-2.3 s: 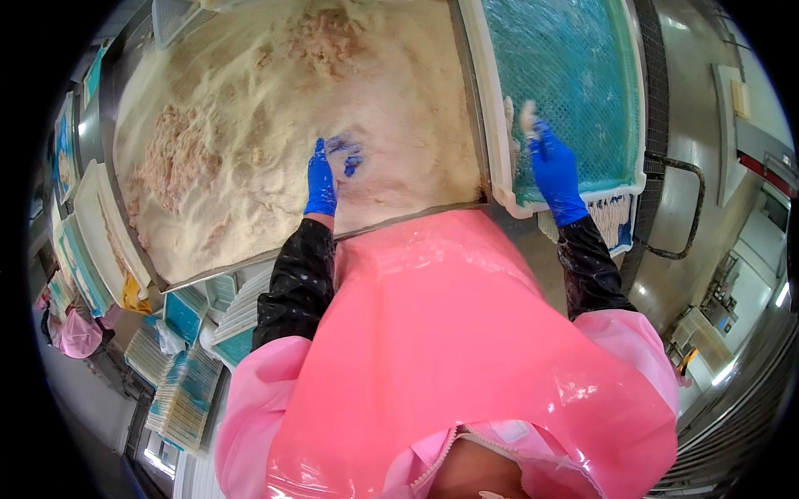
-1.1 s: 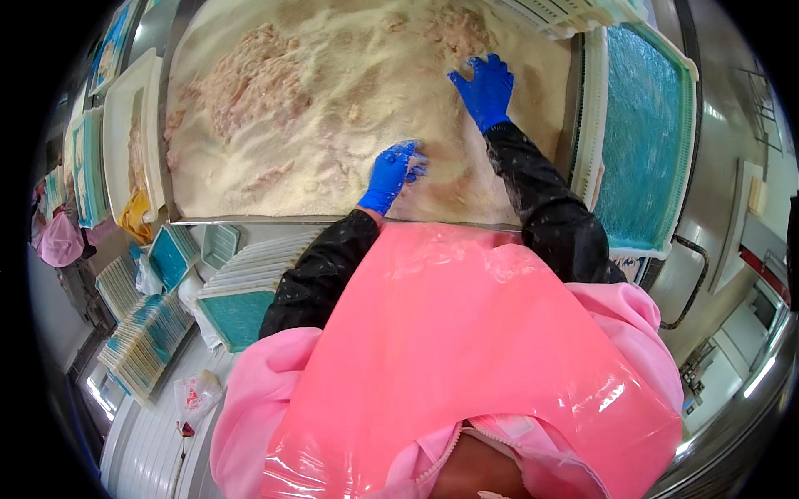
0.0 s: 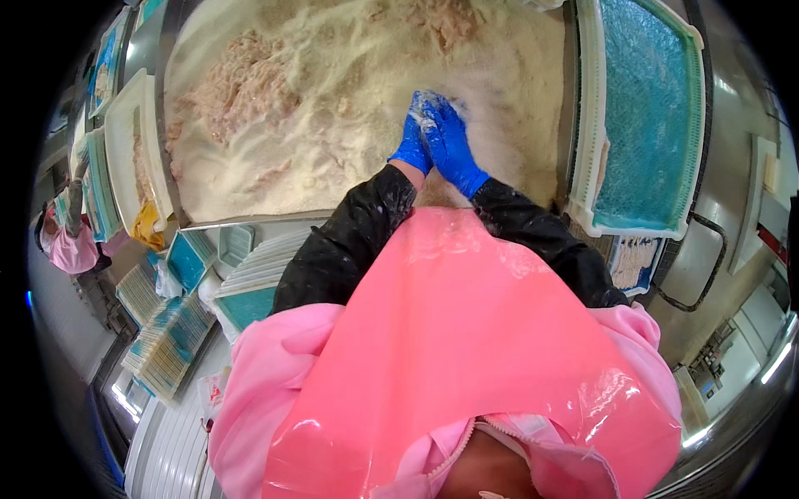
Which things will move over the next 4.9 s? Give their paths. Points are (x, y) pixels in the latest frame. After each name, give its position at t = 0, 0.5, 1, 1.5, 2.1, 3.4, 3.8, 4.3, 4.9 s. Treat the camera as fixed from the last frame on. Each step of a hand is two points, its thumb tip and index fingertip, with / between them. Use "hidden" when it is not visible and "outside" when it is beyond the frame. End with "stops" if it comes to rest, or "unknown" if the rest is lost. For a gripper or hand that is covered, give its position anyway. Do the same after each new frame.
flour-coated meat strip: (428, 121) (438, 134) (632, 105) (617, 74) hidden hidden hidden hidden hidden
flour-coated meat strip: hidden hidden hidden hidden (456, 30) (461, 38) (448, 83) (450, 129) (426, 130)
left hand: (430, 102)/(445, 98) (414, 108)/(453, 107) (406, 109)/(432, 113) (409, 115)/(429, 115) (407, 131)/(418, 133) (414, 129)/(425, 132) (415, 132)/(428, 133) (415, 81)/(404, 64) (416, 111)/(440, 104)
right hand: (431, 126)/(434, 102) (462, 126)/(466, 114) (629, 106)/(621, 93) (612, 73)/(612, 58) (441, 59)/(449, 44) (450, 52)/(459, 47) (452, 137)/(458, 128) (491, 108)/(496, 93) (422, 134)/(430, 107)

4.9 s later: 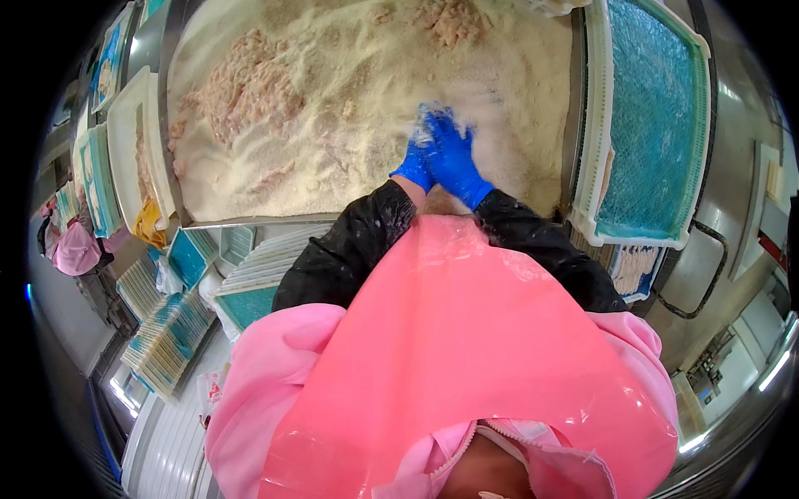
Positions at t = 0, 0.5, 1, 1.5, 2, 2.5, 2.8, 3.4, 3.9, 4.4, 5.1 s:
flour-coated meat strip: (431, 135) (442, 147) (466, 138) (458, 137) (470, 143) (480, 151) (487, 158) (469, 150) (463, 152) (458, 150) (451, 145)
left hand: (421, 116)/(445, 109) (428, 122)/(451, 123) (447, 136)/(449, 134) (426, 139)/(432, 136) (416, 144)/(411, 133) (465, 150)/(468, 141) (470, 135)/(483, 135) (469, 141)/(479, 136) (455, 135)/(472, 125) (435, 131)/(460, 122) (441, 124)/(475, 120)
right hand: (427, 139)/(435, 112) (455, 149)/(461, 134) (480, 146)/(478, 142) (489, 137)/(484, 137) (486, 173)/(489, 160) (499, 164)/(500, 152) (493, 175)/(493, 158) (483, 173)/(485, 153) (475, 178)/(477, 160) (492, 132)/(498, 117) (445, 149)/(440, 120)

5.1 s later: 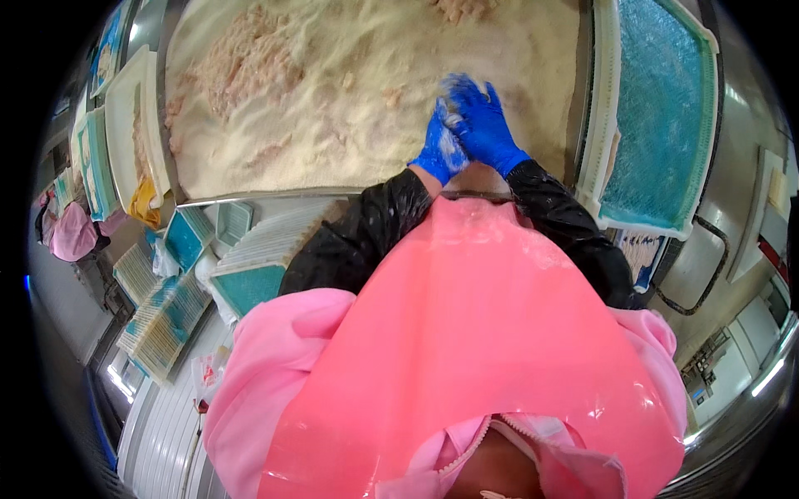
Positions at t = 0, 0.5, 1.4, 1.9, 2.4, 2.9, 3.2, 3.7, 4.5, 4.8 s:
flour-coated meat strip: (452, 121) (469, 118) outside (621, 24) stops
flour-coated meat strip: hidden hidden hidden hidden hidden hidden (467, 4) (484, 45) (465, 117) (423, 103)
left hand: (442, 101)/(477, 98) (429, 104)/(476, 101) (452, 88)/(466, 107) (450, 86)/(465, 107) (459, 87)/(473, 104) (446, 113)/(453, 120) (450, 111)/(455, 118) (451, 111)/(457, 123) (452, 85)/(482, 89) (403, 109)/(419, 105)
right hand: (446, 126)/(441, 96) (487, 130)/(488, 117) (623, 13)/(624, 11) outside (623, 49)/(619, 44) (475, 83)/(480, 62) (462, 19)/(472, 8) (485, 53)/(486, 44) (459, 105)/(465, 81) (422, 86)/(415, 72)

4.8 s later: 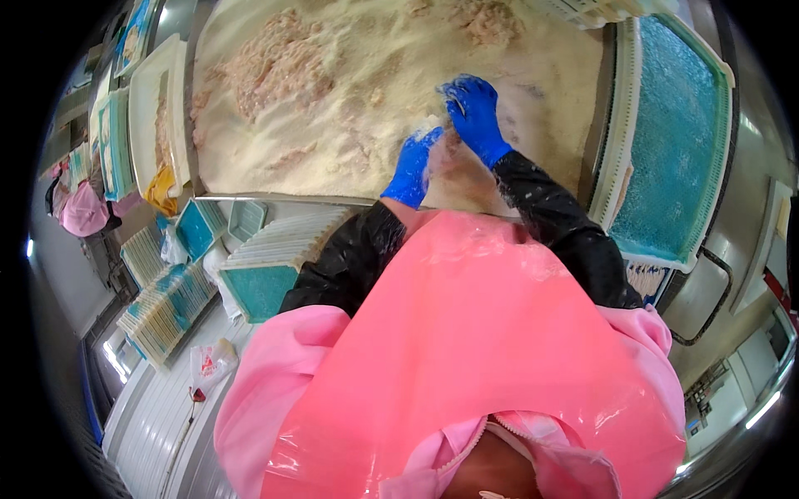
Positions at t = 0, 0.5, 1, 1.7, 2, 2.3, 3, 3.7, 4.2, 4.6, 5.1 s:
flour-coated meat strip: (447, 122) (382, 129) (438, 126) (445, 129) (465, 142) (498, 125) (613, 156) (625, 119) (639, 124) stops
flour-coated meat strip: hidden hidden hidden hidden hidden hidden hidden hidden hidden (487, 22) (483, 94)
left hand: (427, 126)/(443, 124) (371, 122)/(382, 107) (414, 102)/(429, 83) (430, 102)/(426, 78) (458, 110)/(470, 87) (470, 112)/(493, 89) (627, 137)/(607, 98) (523, 129)/(505, 100) (426, 135)/(427, 123) (430, 134)/(439, 126) (430, 134)/(441, 128)
right hand: (447, 105)/(441, 90) (454, 110)/(453, 97) (461, 146)/(457, 134) (454, 158)/(461, 146) (482, 153)/(497, 120) (521, 122)/(512, 90) (652, 163)/(639, 128) (664, 102)/(648, 79) (494, 112)/(495, 96) (486, 32)/(493, 20) (488, 85)/(481, 87)

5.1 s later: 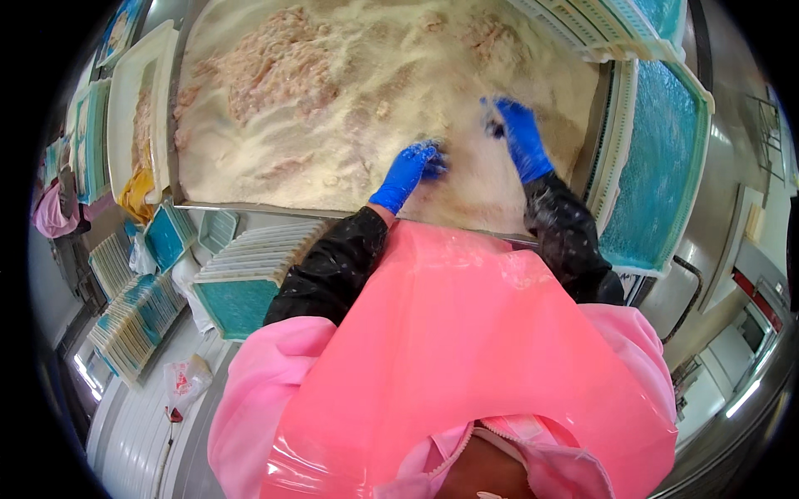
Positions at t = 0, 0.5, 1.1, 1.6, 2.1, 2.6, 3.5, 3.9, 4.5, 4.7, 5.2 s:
flour-coated meat strip: (488, 115) (462, 145) (463, 152) (625, 211) (601, 216) (614, 215) stops
flour-coated meat strip: hidden hidden hidden hidden hidden hidden (502, 42) (486, 84) (471, 147) (470, 146) (479, 164)
left hand: (432, 150)/(442, 144) (457, 107)/(467, 100) (446, 119)/(486, 129) (439, 123)/(455, 130) (444, 129)/(455, 132) (421, 146)/(429, 142) (433, 136)/(446, 142) (436, 143)/(447, 138) (447, 114)/(440, 101) (460, 129)/(469, 123) (468, 135)/(496, 140)
right hand: (494, 107)/(485, 107) (473, 133)/(478, 119) (481, 147)/(490, 138) (625, 212)/(621, 201) (613, 221)/(615, 206) (478, 170)/(481, 142) (510, 36)/(502, 34) (482, 123)/(486, 118) (487, 140)/(491, 119) (486, 138)/(498, 113) (473, 154)/(475, 131)

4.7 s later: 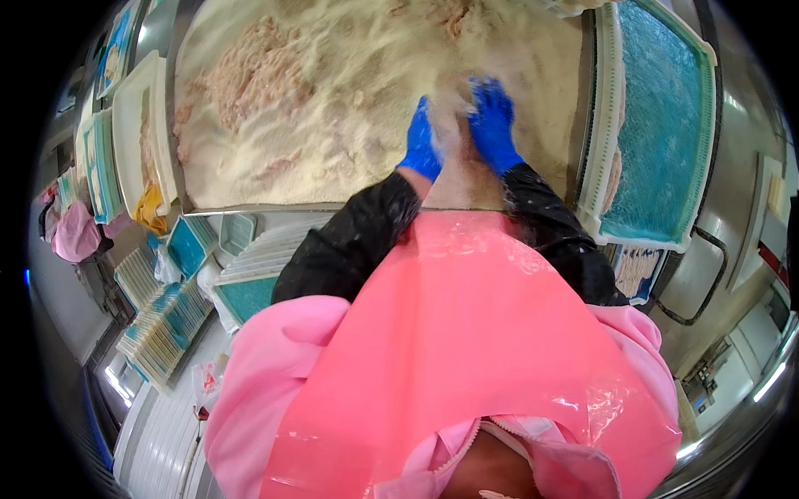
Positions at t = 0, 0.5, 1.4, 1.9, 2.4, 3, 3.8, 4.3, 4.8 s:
flour-coated meat strip: (452, 125) (463, 142) (666, 60) (614, 20) (622, 42) stops
flour-coated meat strip: hidden hidden hidden hidden hidden (458, 11) (476, 115) (482, 135) (477, 144)
left hand: (434, 108)/(446, 101) (446, 113)/(476, 114) (422, 107)/(447, 124) (421, 106)/(445, 121) (436, 111)/(455, 124) (427, 126)/(440, 132) (427, 127)/(437, 133) (478, 147)/(474, 132) (437, 118)/(423, 96)
right hand: (469, 114)/(476, 87) (455, 132)/(455, 109) (665, 54)/(655, 52) (617, 0)/outside (523, 59)/(523, 40) (458, 26)/(467, 17) (476, 155)/(485, 152) (481, 175)/(489, 171) (491, 173)/(495, 169)

